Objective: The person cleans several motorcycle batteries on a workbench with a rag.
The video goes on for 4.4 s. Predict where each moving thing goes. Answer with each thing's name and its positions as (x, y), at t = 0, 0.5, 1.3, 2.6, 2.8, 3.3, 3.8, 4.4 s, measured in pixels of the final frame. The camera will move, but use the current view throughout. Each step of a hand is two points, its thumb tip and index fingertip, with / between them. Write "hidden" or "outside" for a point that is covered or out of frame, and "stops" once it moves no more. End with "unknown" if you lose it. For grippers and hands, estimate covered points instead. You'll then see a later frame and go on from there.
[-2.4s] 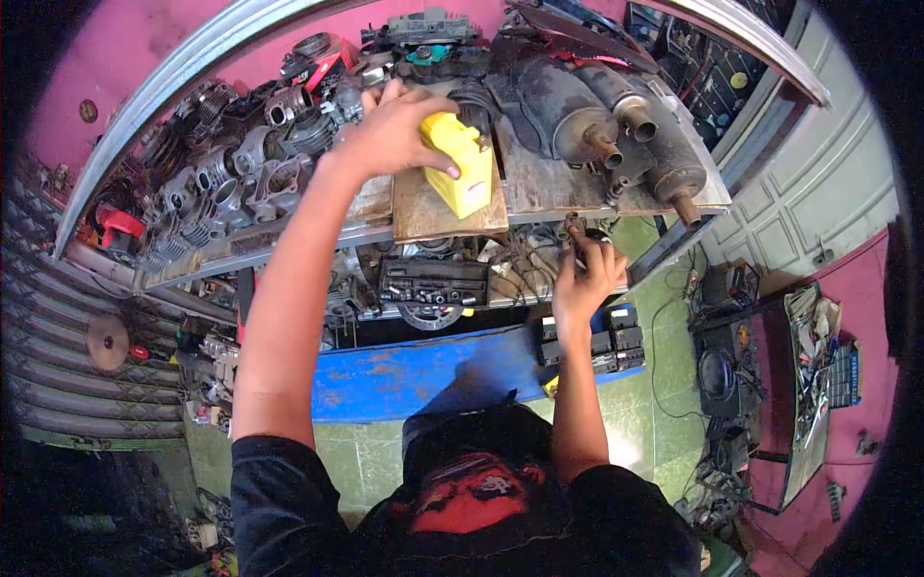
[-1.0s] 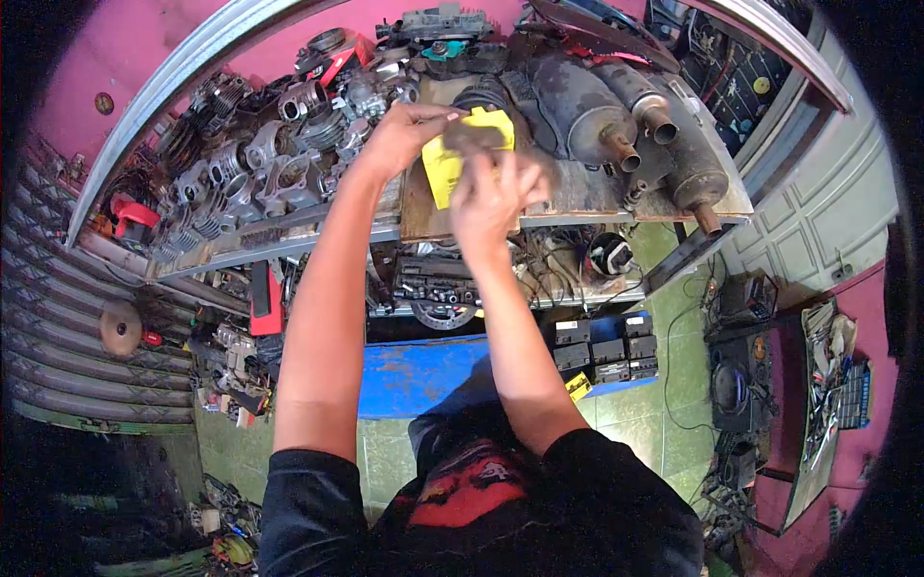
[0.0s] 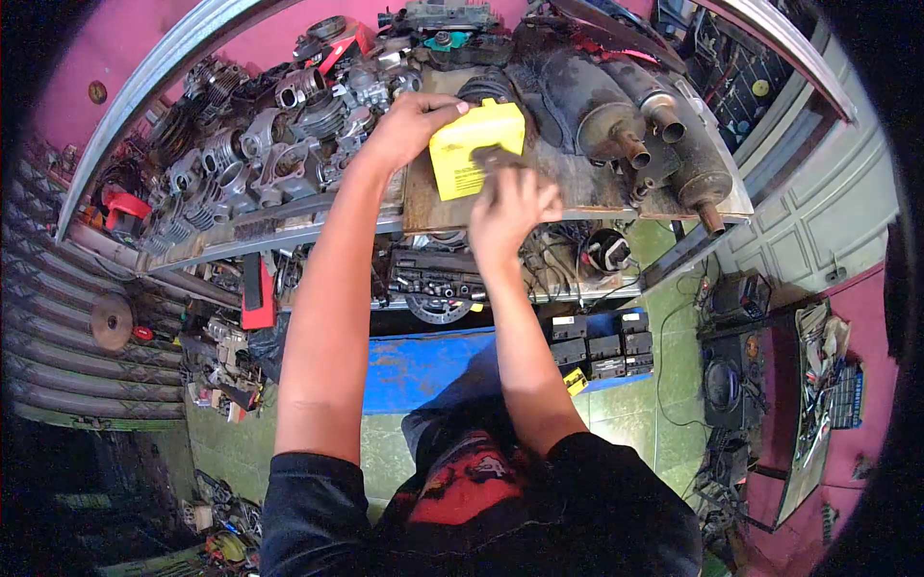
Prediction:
dirty brown rag: (492, 159) (485, 182) (519, 147) (479, 186) (483, 178) (483, 204) (474, 212) (483, 211)
left hand: (470, 109)/(467, 114) (468, 108)/(467, 112) (467, 109)/(463, 113) (475, 107)/(474, 80) (472, 111)/(479, 97) (464, 108)/(457, 92) stops
right hand: (495, 182)/(491, 168) (489, 206)/(484, 189) (516, 161)/(520, 154) (487, 205)/(480, 181) (488, 195)/(487, 171) (484, 221)/(475, 207) (480, 226)/(468, 220) (491, 224)/(484, 217)

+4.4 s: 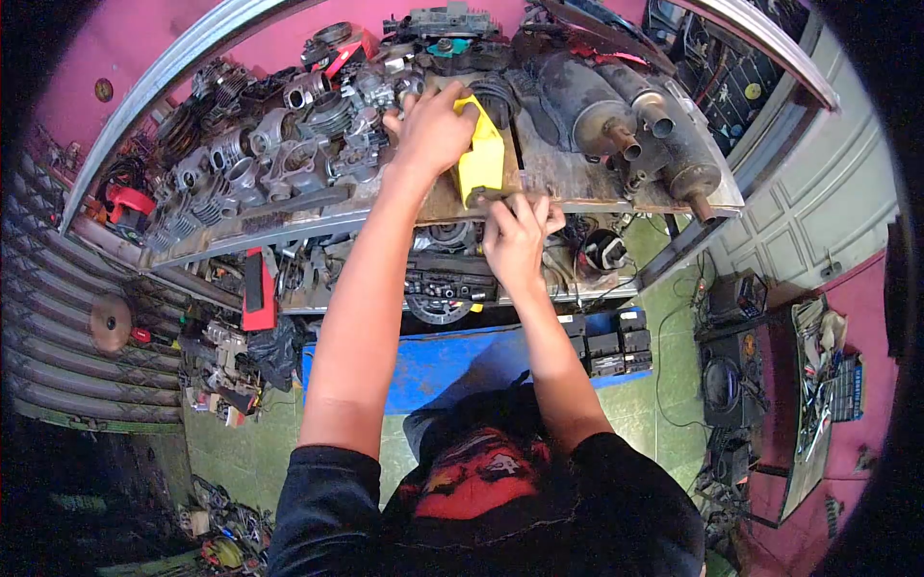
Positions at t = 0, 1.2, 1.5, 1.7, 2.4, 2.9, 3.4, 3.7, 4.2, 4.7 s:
yellow Motobatt battery: (481, 149) (434, 176) (442, 180) (440, 189) (446, 189) (445, 181) (447, 180) (449, 185) (455, 188) (447, 149)
dirty brown rag: (487, 199) (515, 156) (515, 156) (515, 156) (525, 167) (429, 188) (421, 196) (528, 180) (539, 163) (538, 163)
left hand: (469, 112)/(462, 96) (425, 172)/(395, 168) (434, 195)/(401, 171) (431, 217)/(400, 185) (446, 236)/(414, 179) (451, 231)/(417, 188) (452, 233)/(416, 188) (449, 226)/(415, 181) (448, 190)/(427, 180) (443, 166)/(417, 135)
right hand: (493, 215)/(486, 208) (475, 197)/(468, 158) (493, 199)/(473, 164) (490, 204)/(477, 173) (524, 178)/(530, 160) (462, 208)/(443, 195) (454, 216)/(439, 203) (531, 176)/(538, 166) (460, 175)/(502, 188) (458, 153)/(489, 134)

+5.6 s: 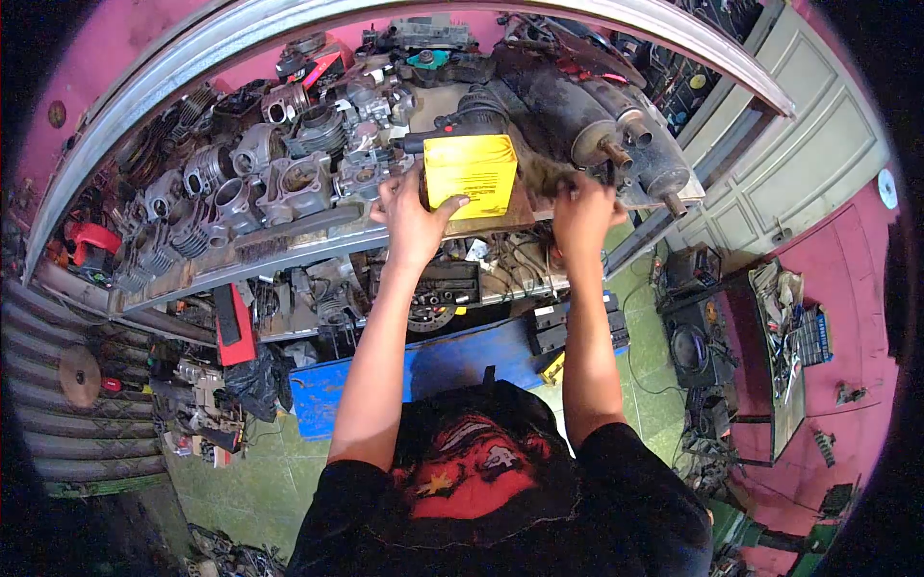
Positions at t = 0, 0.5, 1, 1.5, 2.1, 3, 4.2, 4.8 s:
yellow Motobatt battery: (471, 175) (442, 183) (459, 176) (466, 176) (473, 175) (471, 175) (470, 210) (468, 210)
dirty brown rag: (544, 176) (437, 139) (480, 131) (495, 131) (403, 150) (533, 178) (528, 193) (528, 193)
left hand: (464, 204)/(423, 163) (455, 202)/(428, 161) (462, 199)/(427, 165) (466, 200)/(424, 163) (459, 190)/(429, 154) (458, 212)/(428, 168) (432, 249)/(433, 191) (463, 249)/(434, 211)
right hand: (563, 196)/(563, 183) (451, 158)/(450, 149) (494, 142)/(484, 133) (508, 145)/(497, 134) (371, 209)/(374, 194) (539, 173)/(546, 153) (519, 241)/(512, 194) (488, 228)/(512, 203)

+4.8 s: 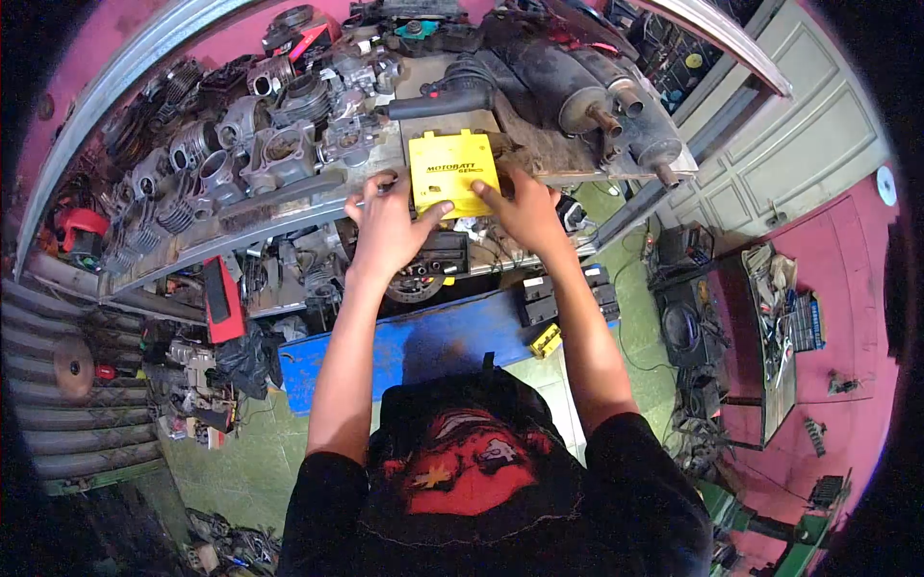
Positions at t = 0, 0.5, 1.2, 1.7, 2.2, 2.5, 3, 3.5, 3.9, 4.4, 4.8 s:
yellow Motobatt battery: (452, 173) (454, 174) (474, 244) (679, 315) (778, 426) (785, 446) (813, 411) (814, 398) (811, 391) (802, 375) (797, 368)
left hand: (446, 213)/(417, 175) (445, 202)/(419, 191) (454, 288)/(433, 248) (635, 350)/(640, 306) (749, 433)/(769, 402) (763, 441)/(781, 422) (798, 409)/(811, 390) (803, 397)/(811, 385) (802, 390)/(810, 379) (794, 374)/(805, 361) (790, 369)/(798, 356)
right hand: (472, 191)/(498, 167) (475, 192)/(482, 180) (493, 288)/(516, 242) (661, 366)/(701, 332) (751, 451)/(776, 447) unknown

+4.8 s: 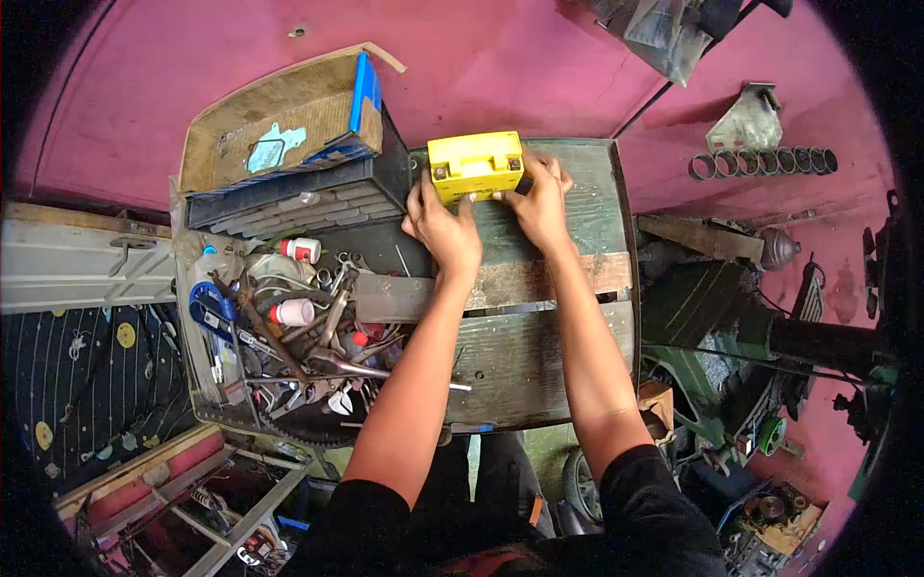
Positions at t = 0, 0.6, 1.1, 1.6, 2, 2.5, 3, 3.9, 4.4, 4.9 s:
yellow Motobatt battery: (475, 166) (461, 141) (460, 142) (454, 144) (458, 145) stops
left hand: (468, 199)/(428, 163) (455, 175)/(417, 153) (454, 175)/(419, 162) (451, 170)/(424, 163) (460, 183)/(412, 163) (466, 444)/(461, 430) (388, 541)/(379, 536) outside/(416, 574) (466, 572)/(477, 569) outside
right hand: (498, 197)/(518, 145) (486, 174)/(505, 131) (483, 177)/(501, 142) (480, 174)/(497, 143) (485, 181)/(499, 158) (518, 422)/(522, 422) (516, 395)/(520, 384) (403, 548)/(400, 539) (369, 540)/(364, 534) (328, 563)/(326, 559)

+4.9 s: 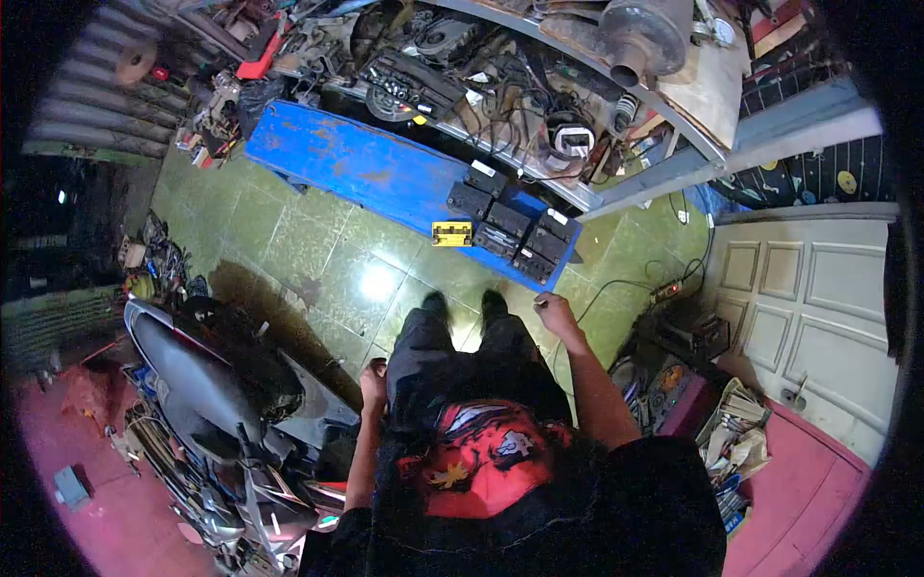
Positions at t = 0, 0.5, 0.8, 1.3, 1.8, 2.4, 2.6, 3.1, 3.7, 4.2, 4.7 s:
black battery with white label text: (497, 241) (497, 241) (497, 241) (497, 241) (497, 242) (495, 248) (492, 249) (459, 250) (336, 90) outside outside
left hand: (389, 364)/(383, 363) (351, 286)/(350, 281) (362, 229)/(363, 219) (457, 249)/(468, 222) (476, 245)/(489, 223) (471, 252)/(489, 231) (468, 253)/(486, 234) (422, 254)/(450, 223) (302, 117)/(319, 58) outside outside
right hand: (533, 306)/(535, 300) (504, 313)/(509, 311) (482, 311)/(487, 306) (502, 276)/(521, 255) (510, 254)/(520, 240) (498, 269)/(516, 252) (495, 273)/(514, 254) (467, 288)/(494, 253) (356, 129)/(369, 61) outside outside

